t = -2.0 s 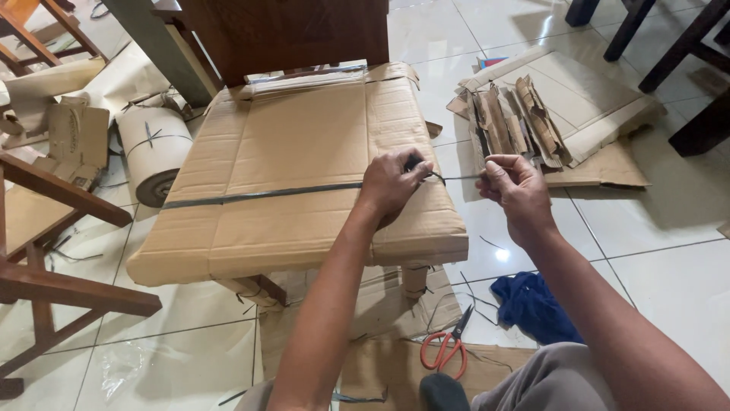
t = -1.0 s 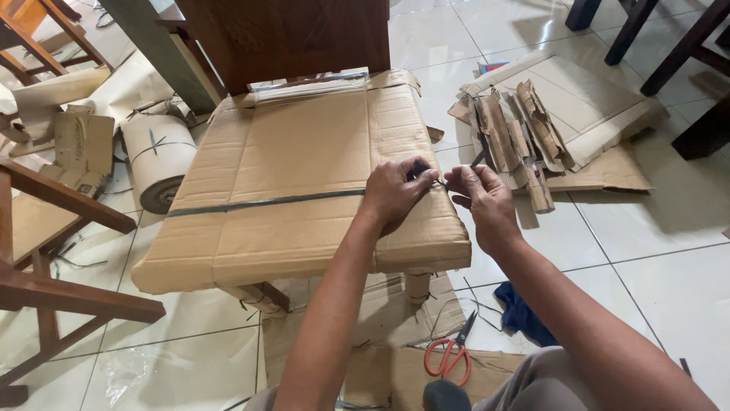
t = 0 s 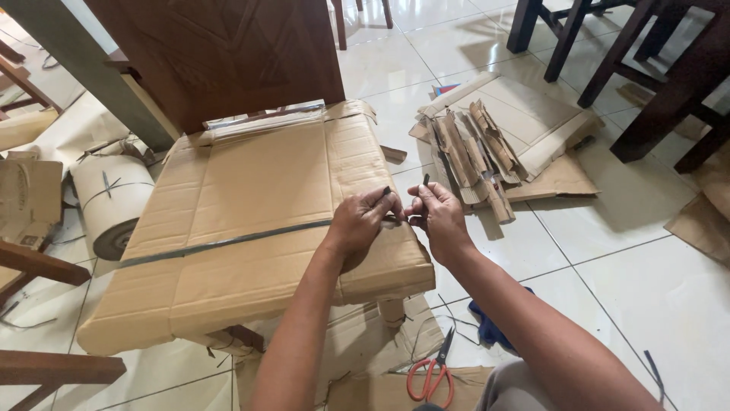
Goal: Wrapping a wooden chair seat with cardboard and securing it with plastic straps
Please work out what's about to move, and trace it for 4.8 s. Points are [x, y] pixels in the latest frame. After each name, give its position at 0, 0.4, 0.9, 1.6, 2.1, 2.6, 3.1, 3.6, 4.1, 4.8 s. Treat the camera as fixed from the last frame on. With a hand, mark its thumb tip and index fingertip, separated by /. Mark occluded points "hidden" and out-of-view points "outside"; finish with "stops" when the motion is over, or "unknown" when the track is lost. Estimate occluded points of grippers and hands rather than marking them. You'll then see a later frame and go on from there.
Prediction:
left hand: [396, 196]/[406, 215] [395, 199]/[399, 221] [397, 198]/[402, 221] [396, 199]/[400, 222] [396, 192]/[404, 199] [401, 217]/[401, 205] [405, 221]/[400, 204] [398, 223]/[400, 208] [405, 214]/[399, 206] [401, 213]/[396, 211]
right hand: [423, 185]/[411, 189] [417, 187]/[409, 194] [429, 182]/[418, 185] [419, 181]/[410, 184] [416, 182]/[407, 187] [417, 181]/[406, 186] [419, 180]/[407, 186] [418, 181]/[406, 187] [420, 181]/[408, 188] [415, 223]/[412, 211]

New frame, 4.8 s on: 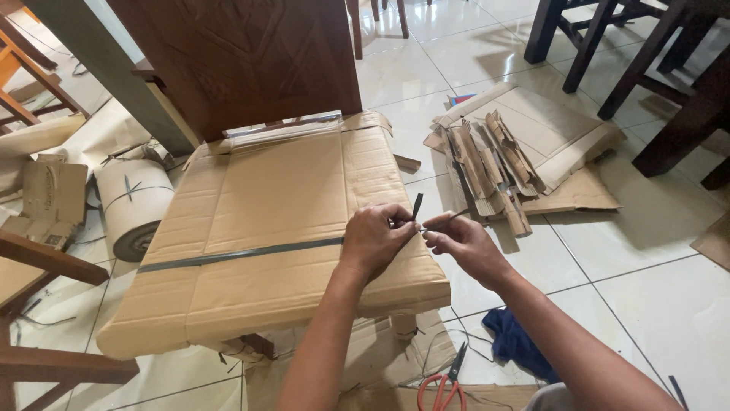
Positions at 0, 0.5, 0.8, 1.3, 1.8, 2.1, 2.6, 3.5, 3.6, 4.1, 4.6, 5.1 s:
right hand: [429, 235]/[426, 224] [425, 229]/[424, 236] [425, 229]/[421, 234] [425, 223]/[429, 219] [419, 231]/[417, 225] [418, 227]/[416, 228] [417, 221]/[416, 233] [427, 238]/[428, 240] [427, 240]/[430, 244] [430, 242]/[432, 243] [428, 242]/[435, 247] [427, 249]/[441, 258]

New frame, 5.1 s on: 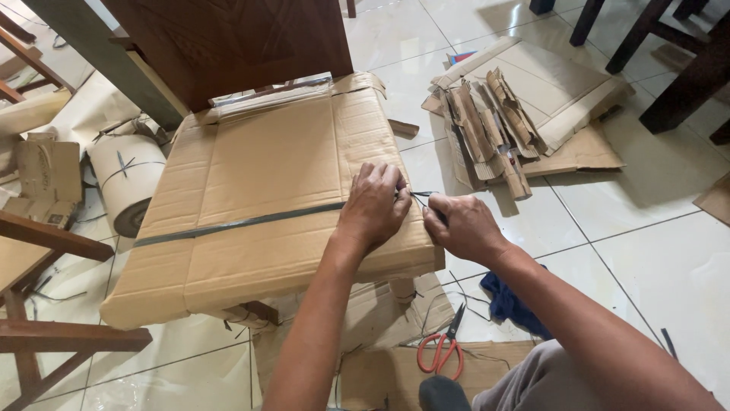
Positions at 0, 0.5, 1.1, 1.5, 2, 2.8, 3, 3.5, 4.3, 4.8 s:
left hand: [406, 192]/[399, 190] [406, 193]/[400, 190] [407, 185]/[398, 190] [404, 201]/[398, 202] [353, 277]/[343, 240] [355, 266]/[344, 242] [351, 275]/[341, 251] [311, 318]/[313, 311] [276, 407]/[277, 398] outside
right hand: [423, 212]/[438, 221] [430, 213]/[440, 223] [423, 212]/[422, 203] [425, 220]/[421, 205] [416, 263]/[404, 228] [405, 258]/[389, 232] [387, 268]/[370, 249] [333, 320]/[342, 322] [331, 364]/[329, 359] outside/[349, 401]

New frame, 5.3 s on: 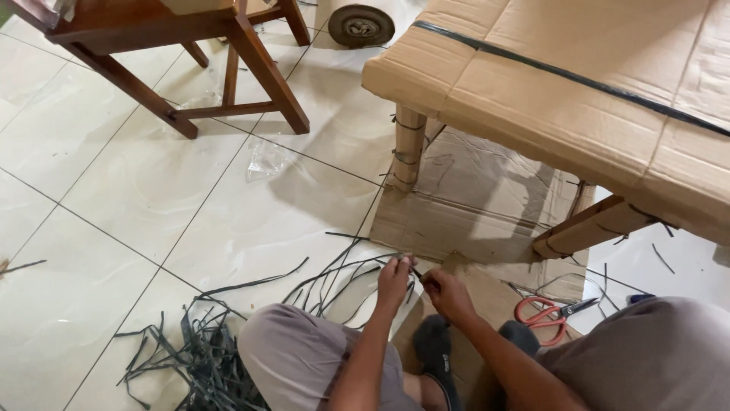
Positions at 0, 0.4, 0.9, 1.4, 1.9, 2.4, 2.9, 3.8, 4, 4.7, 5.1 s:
black plastic strap: [371, 259] [381, 247] [359, 241] [385, 230] [376, 233] [366, 220] [361, 218] [394, 248] [394, 268] [442, 259] [452, 268]
left hand: [409, 257]/[412, 261] [379, 240]/[387, 238] [351, 233]/[359, 226] [400, 235]/[397, 230] [442, 256]/[439, 261] [415, 246]/[413, 252] [396, 243]/[405, 246] [376, 232]/[387, 239] [373, 231]/[386, 237] [359, 230]/[371, 233] [368, 238]/[377, 237]
right hand: [427, 288]/[424, 281] [458, 301]/[453, 298] [467, 291]/[464, 285] [462, 269]/[459, 270] [442, 273]/[451, 300] [456, 275]/[455, 283] [495, 266]/[491, 266] [510, 294]/[510, 305] [510, 293]/[516, 288] [501, 260]/[493, 268] [520, 277]/[516, 282]

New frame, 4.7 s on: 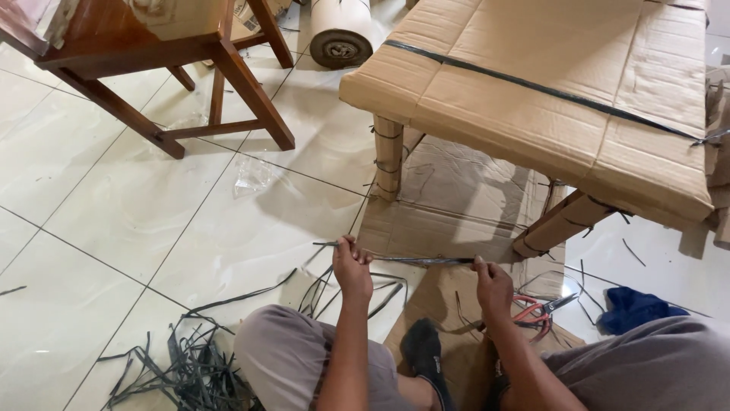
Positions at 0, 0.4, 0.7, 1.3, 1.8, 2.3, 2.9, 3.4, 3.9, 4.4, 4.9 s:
black plastic strap: [422, 261] [435, 271] [448, 267] [418, 276] [437, 265] [422, 266] [441, 233] [453, 242] [420, 208] [427, 200] [455, 266]
left hand: [341, 238]/[353, 240] [351, 245]/[360, 244] [336, 243]/[350, 242] [393, 247]/[413, 249] [361, 242]/[378, 241] [394, 234]/[413, 239] [398, 170]/[408, 181] [360, 122]/[364, 124] [361, 116]/[365, 114] [355, 119]/[363, 114] [354, 115]/[367, 105]
right hand: [479, 259]/[472, 268] [500, 276]/[497, 282] [499, 282]/[499, 286] [423, 278]/[417, 276] [452, 265]/[449, 270] [425, 265]/[421, 268] [449, 239]/[449, 254] [457, 163]/[452, 168] [420, 146]/[417, 153] [411, 143]/[407, 153] [416, 156]/[414, 174]

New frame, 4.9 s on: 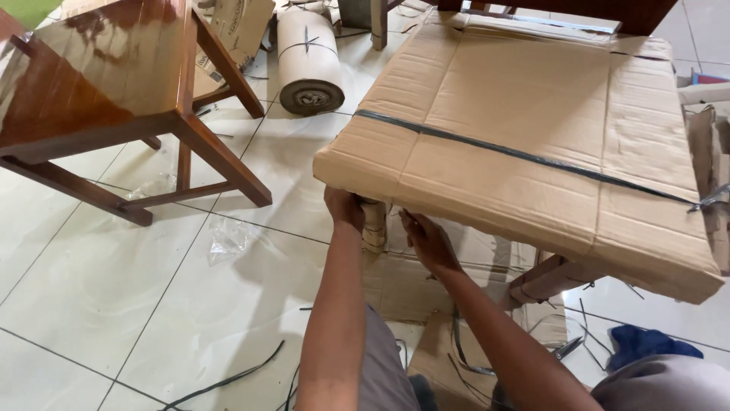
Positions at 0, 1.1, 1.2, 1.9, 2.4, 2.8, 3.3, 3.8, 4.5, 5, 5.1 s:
black plastic strap: [457, 333] [482, 237] [475, 237] [434, 257] [429, 270] [422, 264] [418, 250] [415, 248] [420, 251] [380, 261] [377, 265]
left hand: [331, 179]/[344, 167] [524, 291]/[514, 302] [532, 291]/[520, 295] [502, 237]/[505, 239] [537, 277]/[525, 291] [518, 256]/[517, 254] [525, 254]/[524, 251] [529, 249]/[527, 241] [523, 233]/[513, 234] [478, 233]/[466, 243] [464, 231]/[452, 242]
right hand: [402, 215]/[401, 231] [557, 281]/[555, 286] [557, 282]/[554, 286] [566, 310]/[564, 315] [564, 304]/[559, 304] [594, 305]/[588, 301] [615, 261]/[606, 252] [628, 247]/[618, 243] [636, 263]/[635, 249] [716, 211]/[711, 205] outside

